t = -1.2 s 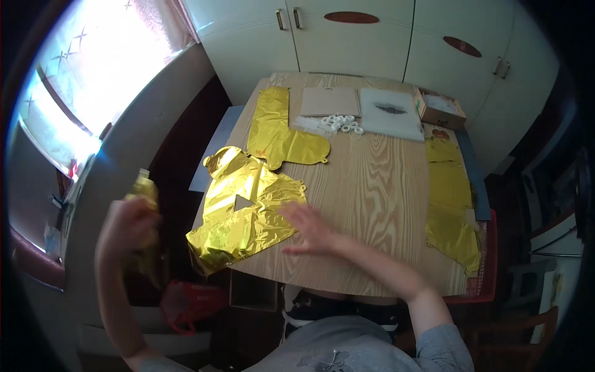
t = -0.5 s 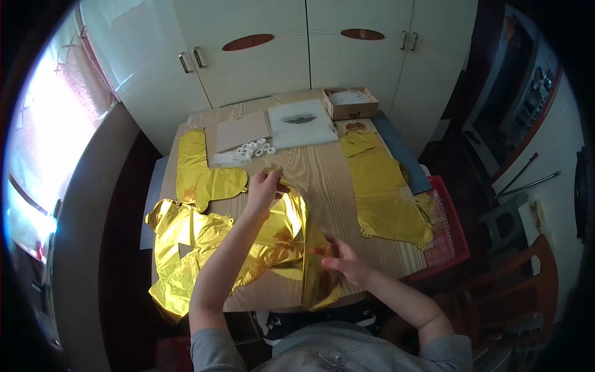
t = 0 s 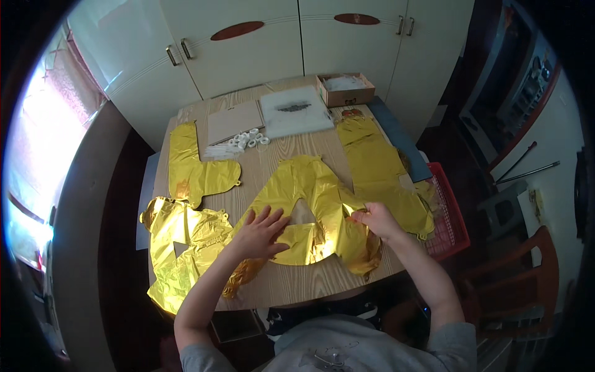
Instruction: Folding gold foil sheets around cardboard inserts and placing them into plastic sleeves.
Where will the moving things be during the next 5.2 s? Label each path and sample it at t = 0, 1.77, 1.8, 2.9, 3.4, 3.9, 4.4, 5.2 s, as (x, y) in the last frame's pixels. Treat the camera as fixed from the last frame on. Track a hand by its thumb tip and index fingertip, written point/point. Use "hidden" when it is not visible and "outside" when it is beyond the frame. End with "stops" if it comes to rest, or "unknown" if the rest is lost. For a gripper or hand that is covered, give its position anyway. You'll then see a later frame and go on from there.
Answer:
gold foil letter A balloon: (311, 205) (308, 187) stops
large tapered gold foil balloon: (379, 177) (386, 174) (387, 174) (391, 177) (401, 152) (457, 115) (481, 148) (332, 219)
left hand: (285, 247)/(285, 215) (378, 197)/(373, 204) (378, 196)/(373, 203) (381, 209)/(384, 198) (384, 188)/(379, 157) unknown
right hand: (351, 215)/(351, 213) (379, 205)/(381, 191) (378, 206)/(379, 191) (401, 169)/(400, 168) (416, 136)/(413, 139) (499, 123)/(492, 123) (439, 110)/(443, 110) (326, 288)/(310, 283)

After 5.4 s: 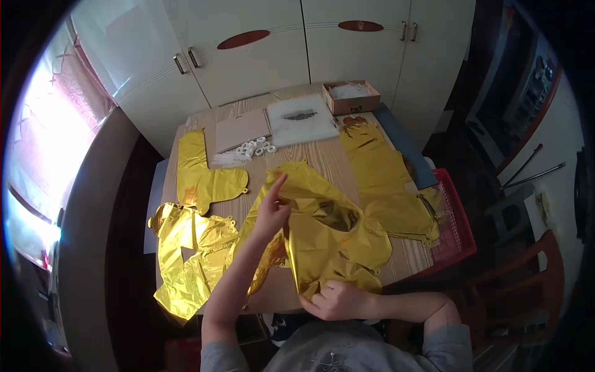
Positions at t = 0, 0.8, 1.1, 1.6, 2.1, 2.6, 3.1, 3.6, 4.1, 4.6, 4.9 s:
large tapered gold foil balloon: (327, 232) (316, 224) (313, 224) (315, 227) (313, 230) (312, 233) (313, 233) (309, 228) stops
left hand: (290, 207)/(283, 175) (301, 226)/(294, 198) (298, 224)/(292, 197) (308, 236)/(302, 207) (283, 223)/(266, 196) (280, 224)/(272, 197) (279, 223)/(273, 197) (230, 199)/(225, 182) (221, 200)/(221, 196) (220, 195)/(219, 193) (214, 186)/(215, 187)
right hand: (319, 303)/(307, 296) (356, 250)/(354, 232) (348, 242)/(346, 224) (340, 230)/(336, 214) (311, 192)/(311, 176) (304, 216)/(301, 192) unknown

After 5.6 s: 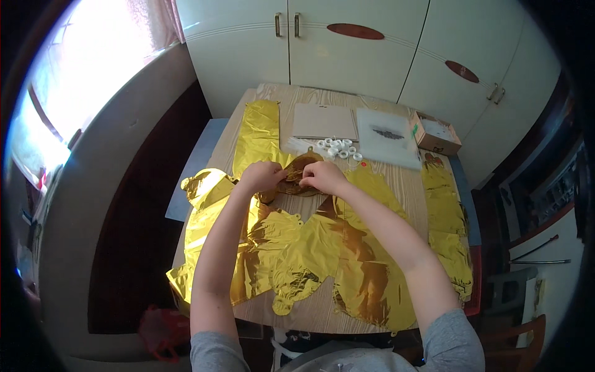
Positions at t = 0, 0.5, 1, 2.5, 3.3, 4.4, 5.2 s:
gold foil letter L balloon: (264, 153) (264, 154) (266, 150) (337, 224) (354, 268) (367, 247) (368, 266)
left hand: (288, 174)/(277, 176) (288, 180)/(280, 176) (280, 172)/(277, 171) (347, 282)/(350, 270) (365, 324)/(373, 313) (385, 315)/(397, 301) (359, 250)/(362, 218)
right hand: (303, 181)/(306, 179) (302, 179)/(303, 174) (296, 197)/(298, 194) (336, 158)/(311, 164) (350, 228)/(353, 213) (378, 195)/(380, 185) (385, 240)/(389, 221)

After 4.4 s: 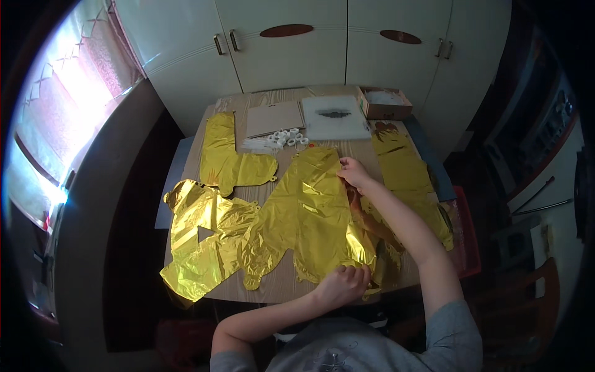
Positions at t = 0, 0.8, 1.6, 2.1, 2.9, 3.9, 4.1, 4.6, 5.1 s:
gold foil letter L balloon: (324, 219) (326, 236) (327, 230) (327, 227) (338, 226) (336, 232) (336, 232) (337, 236) (334, 238)
left hand: (355, 281)/(363, 266) (318, 223)/(316, 194) (306, 220)/(311, 196) (302, 214)/(309, 197) (324, 226)/(328, 198) (325, 226)/(329, 198) (324, 226)/(326, 199) (321, 221)/(321, 201) (336, 222)/(344, 206)
right hand: (334, 172)/(336, 162) (339, 209)/(341, 191) (320, 288)/(321, 267) (321, 287)/(318, 270) (320, 283)/(318, 266) (357, 212)/(348, 201) (349, 216)/(342, 203) (344, 225)/(338, 186) (345, 232)/(337, 181)

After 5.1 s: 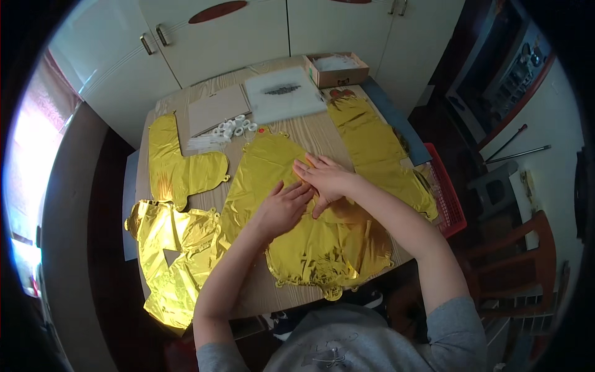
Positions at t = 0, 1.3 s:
right hand: (317, 218)/(297, 164) (370, 266)/(375, 255)

